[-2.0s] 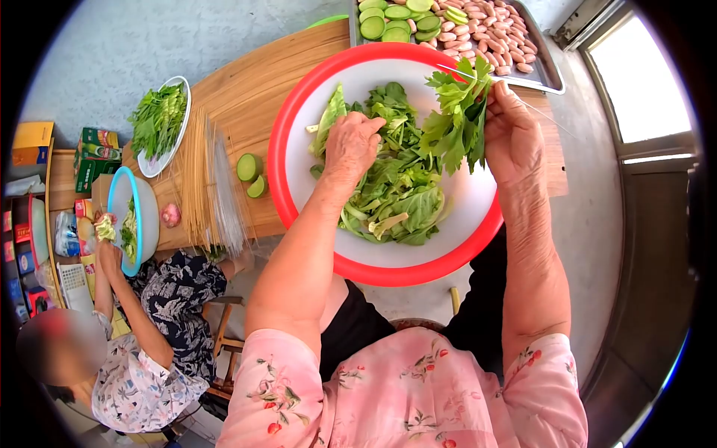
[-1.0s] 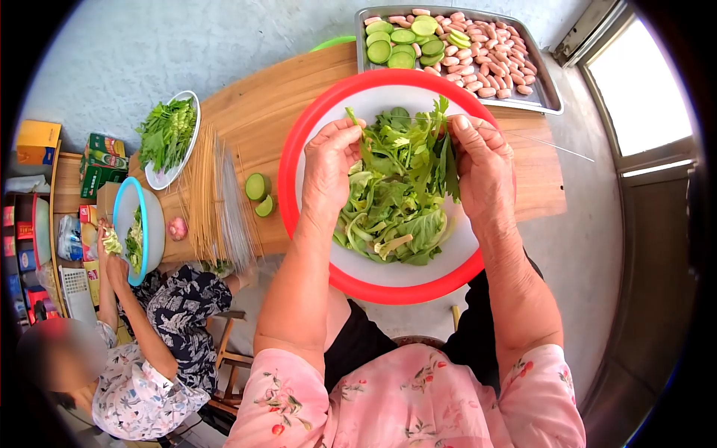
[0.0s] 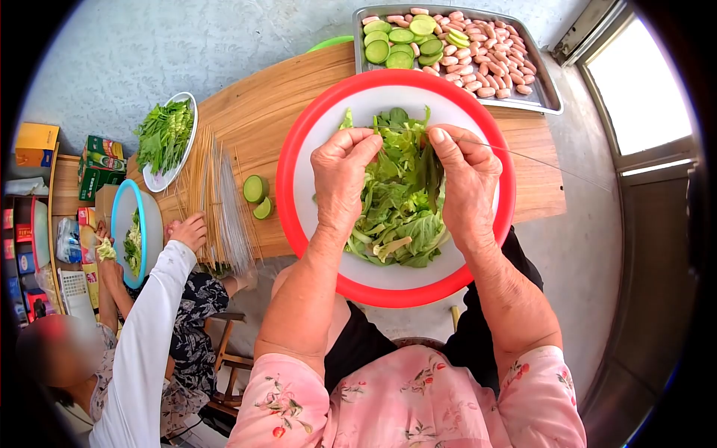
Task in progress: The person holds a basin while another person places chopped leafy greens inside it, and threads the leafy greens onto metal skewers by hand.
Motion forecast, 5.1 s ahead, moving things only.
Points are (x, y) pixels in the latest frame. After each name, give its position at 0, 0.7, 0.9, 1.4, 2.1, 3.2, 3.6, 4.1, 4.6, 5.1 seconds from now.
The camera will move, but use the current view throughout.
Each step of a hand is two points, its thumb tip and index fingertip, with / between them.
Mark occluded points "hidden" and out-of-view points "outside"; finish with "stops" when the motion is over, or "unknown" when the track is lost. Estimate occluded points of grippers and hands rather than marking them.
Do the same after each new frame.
metal skewer with leafy greens: (428, 152) (426, 155) (424, 156) (421, 155) (445, 142) (469, 140) (471, 141) (450, 148) (458, 142) (467, 141)
green celery sprig: (389, 151) (388, 157) (388, 157) (389, 153) (429, 140) hidden hidden hidden hidden hidden
small green leaf scrap: hidden hidden hidden hidden hidden hidden (381, 181) (358, 146) (352, 146) hidden
left hand: (377, 139)/(378, 135) (377, 139)/(377, 136) (377, 140)/(377, 135) (375, 138)/(375, 134) (332, 143)/(330, 137) (392, 208)/(406, 201) (381, 186)/(384, 186) (353, 138)/(359, 131) (357, 149)/(354, 139) (396, 188)/(405, 180)
right hand: (436, 133)/(431, 133) (433, 135)/(427, 139) (433, 136)/(426, 140) (438, 135)/(427, 133) (471, 120)/(460, 120) (499, 117)/(491, 109) (501, 117)/(490, 110) (471, 123)/(459, 123) (480, 120)/(471, 118) (489, 117)/(482, 114)

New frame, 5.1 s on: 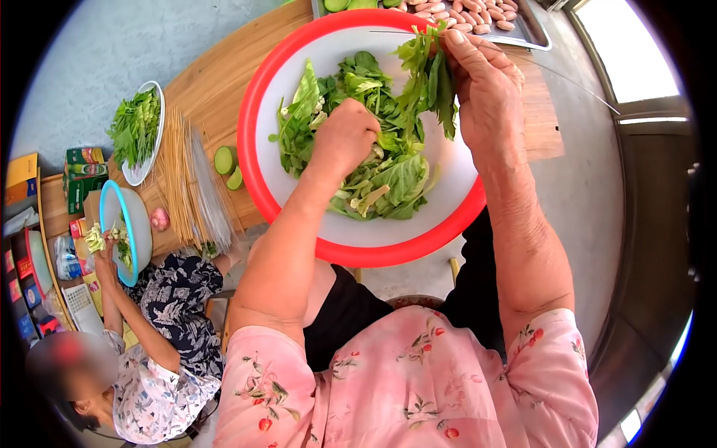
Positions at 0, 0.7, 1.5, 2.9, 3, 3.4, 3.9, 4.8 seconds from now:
metal skewer with leafy greens: (432, 67) (398, 81) (387, 77) (374, 89) (373, 91) (370, 95) (447, 58) (457, 57)
pale green celery sprig: hidden (319, 77) (325, 98) (330, 103) (331, 103) (349, 91) (408, 38) (420, 33)
left hand: (367, 134)/(375, 125) (312, 92)/(307, 61) (314, 77)/(320, 71) (317, 79)/(326, 76) (318, 79)/(327, 76) (335, 80)/(341, 74) (364, 104)/(375, 89) (303, 90)/(302, 86)
right hand: (454, 38)/(447, 36) (410, 52)/(403, 55) (398, 53)/(390, 57) (381, 69)/(378, 67) (378, 71)/(375, 69) (382, 66)/(374, 69) (488, 33)/(467, 32) (498, 32)/(483, 31)

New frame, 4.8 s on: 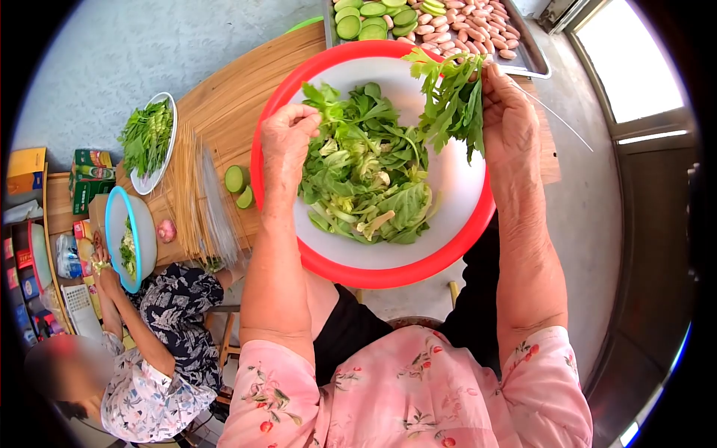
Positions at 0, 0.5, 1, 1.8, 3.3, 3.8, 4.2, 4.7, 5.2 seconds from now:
metal skewer with leafy greens: (459, 90) (458, 88) (459, 90) (404, 112) (446, 93) (459, 86) (443, 90) (452, 88) (416, 99)
green celery sprig: hidden hidden (355, 130) (362, 106) (422, 80) (436, 78) (418, 84) (429, 81) hidden
left hand: (315, 116)/(314, 113) (342, 134)/(351, 118) (346, 119)/(348, 105) (346, 110)/(350, 105) (363, 125)/(362, 109) (410, 173)/(425, 149) (414, 178)/(424, 145) (404, 162)/(402, 148) (348, 117)/(354, 107)
right hand: (497, 66)/(483, 64) (496, 68)/(480, 61) (498, 67)/(482, 66) (418, 88)/(410, 89) (479, 69)/(469, 64) (495, 66)/(484, 60) (482, 65)/(472, 62) (487, 67)/(476, 61) (440, 74)/(433, 76)

